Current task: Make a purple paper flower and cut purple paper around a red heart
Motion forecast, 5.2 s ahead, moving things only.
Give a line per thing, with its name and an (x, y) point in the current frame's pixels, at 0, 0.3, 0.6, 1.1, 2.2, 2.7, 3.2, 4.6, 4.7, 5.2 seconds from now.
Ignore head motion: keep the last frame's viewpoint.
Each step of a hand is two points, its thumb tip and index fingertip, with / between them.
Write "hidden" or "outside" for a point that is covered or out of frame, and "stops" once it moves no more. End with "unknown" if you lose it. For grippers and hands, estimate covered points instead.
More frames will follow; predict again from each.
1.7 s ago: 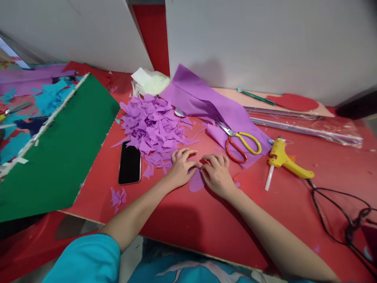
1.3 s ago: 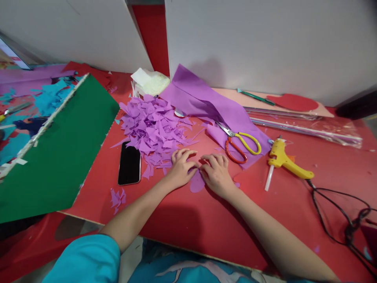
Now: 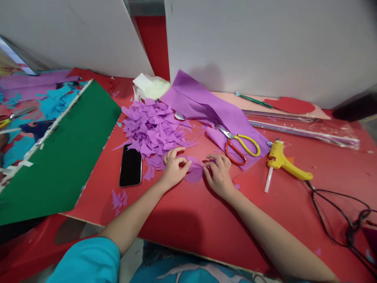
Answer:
folded purple paper petal piece: (194, 171) (195, 177) (196, 181) (195, 181) (196, 180) (196, 174) (197, 167) (195, 182) stops
left hand: (189, 162)/(187, 168) (192, 164)/(190, 166) (197, 172)/(198, 171) (197, 171)/(197, 172) (197, 171)/(197, 172) (194, 164)/(192, 161) (191, 163)/(189, 169) (197, 172)/(197, 173) stops
right hand: (206, 166)/(204, 167) (203, 169)/(202, 170) (201, 170)/(200, 171) (202, 173)/(200, 174) (202, 172)/(201, 172) (206, 169)/(204, 170) (208, 167)/(207, 168) (202, 174)/(201, 175) stops

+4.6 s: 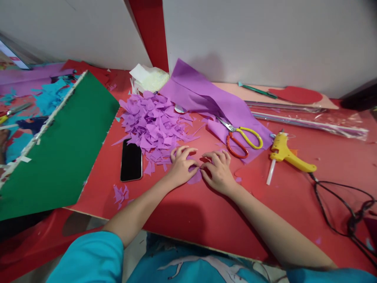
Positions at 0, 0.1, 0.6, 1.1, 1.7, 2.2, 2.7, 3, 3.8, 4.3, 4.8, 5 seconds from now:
folded purple paper petal piece: (196, 175) (196, 175) (197, 175) (198, 162) (197, 169) (197, 174) (196, 174) (196, 174) (198, 160) (198, 160) (196, 170) (197, 173)
left hand: (198, 166)/(198, 167) (198, 166)/(199, 167) (197, 167)/(198, 169) (192, 156)/(189, 159) (194, 161)/(193, 161) (198, 168)/(198, 169) (195, 167)/(198, 168) (195, 167)/(198, 168) (193, 157)/(189, 162) (193, 157)/(188, 162) (191, 159)/(190, 160) (199, 168)/(199, 166)
right hand: (203, 168)/(201, 168) (203, 167)/(201, 168) (203, 166)/(201, 167) (208, 161)/(207, 163) (204, 165)/(203, 168) (203, 167)/(202, 168) (202, 167)/(202, 169) (202, 167)/(201, 167) (209, 161)/(206, 161) (209, 161)/(206, 162) (204, 165)/(202, 166) (203, 165)/(200, 166)

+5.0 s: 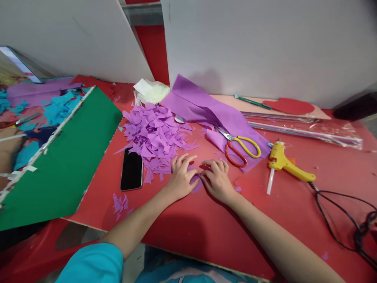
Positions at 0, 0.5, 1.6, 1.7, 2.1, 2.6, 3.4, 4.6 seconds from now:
folded purple paper petal piece: (197, 182) (196, 183) (196, 184) (196, 183) (199, 168) (198, 168) (195, 177) (196, 182)
left hand: (199, 176)/(199, 174) (197, 176)/(197, 177) (195, 176)/(197, 178) (195, 175)/(198, 177) (192, 166)/(188, 164) (190, 163)/(189, 170) (198, 174)/(197, 173) (197, 177)/(198, 177)

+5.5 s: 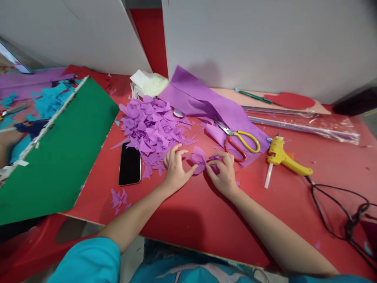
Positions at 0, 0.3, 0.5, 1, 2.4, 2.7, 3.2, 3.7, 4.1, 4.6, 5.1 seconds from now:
folded purple paper petal piece: (199, 161) (197, 163) (198, 163) (195, 165) (194, 166) (195, 171) (196, 175) stops
left hand: (196, 165)/(188, 153) (192, 162)/(190, 164) (192, 164)/(189, 169) (196, 167)/(196, 156) (195, 172)/(191, 156) (190, 167)/(190, 158) (197, 170)/(197, 171) stops
right hand: (208, 164)/(208, 166) (208, 164)/(207, 166) (209, 163)/(207, 166) (205, 166)/(203, 168) (205, 165)/(204, 167) (203, 167)/(202, 169) (201, 170)/(200, 170) (201, 170)/(200, 169) (202, 170)/(200, 170) (202, 180)/(195, 173) (208, 170)/(206, 166)

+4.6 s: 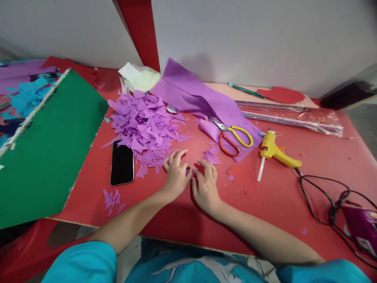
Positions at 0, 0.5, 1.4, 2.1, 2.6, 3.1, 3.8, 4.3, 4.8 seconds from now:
folded purple paper petal piece: (189, 171) (190, 173) (188, 165) stops
yellow hot glue gun: (273, 149) (273, 149) (272, 150) (243, 161) (234, 171) (233, 172) (231, 172) (254, 146) (265, 144)
left hand: (190, 167)/(191, 171) (191, 167)/(191, 170) (191, 162)/(191, 165) (189, 160)/(189, 162) (191, 164)/(190, 164) (191, 164)/(191, 165) (191, 163)/(190, 164) (189, 161)/(189, 162) (190, 160)/(188, 161)
right hand: (197, 176)/(190, 170) (202, 166)/(200, 162) (275, 158)/(276, 148) (235, 169)/(231, 163) (222, 178)/(218, 174) (222, 179)/(215, 171) (222, 179)/(215, 173) (248, 154)/(256, 148) (257, 151)/(260, 145)

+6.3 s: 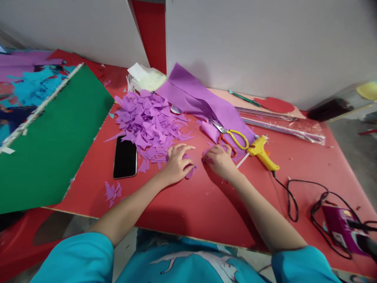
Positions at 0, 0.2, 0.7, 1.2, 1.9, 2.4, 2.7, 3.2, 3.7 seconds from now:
folded purple paper petal piece: (189, 167) (190, 171) (190, 174) stops
folded purple paper petal piece: (206, 156) (200, 163) (198, 166) (197, 167) (197, 168) (199, 169) (200, 168) (204, 168) (203, 168)
left hand: (193, 164)/(192, 166) (194, 170)/(193, 172) (195, 173)/(192, 176) (193, 173)/(192, 173) (194, 173)/(193, 174) (194, 173)/(193, 175) (194, 172)/(193, 174) stops
right hand: (208, 158)/(204, 161) (201, 167)/(198, 169) (198, 170)/(198, 174) (197, 171)/(197, 173) (198, 172)/(197, 174) (198, 176)/(199, 176) (200, 174)/(200, 172) stops

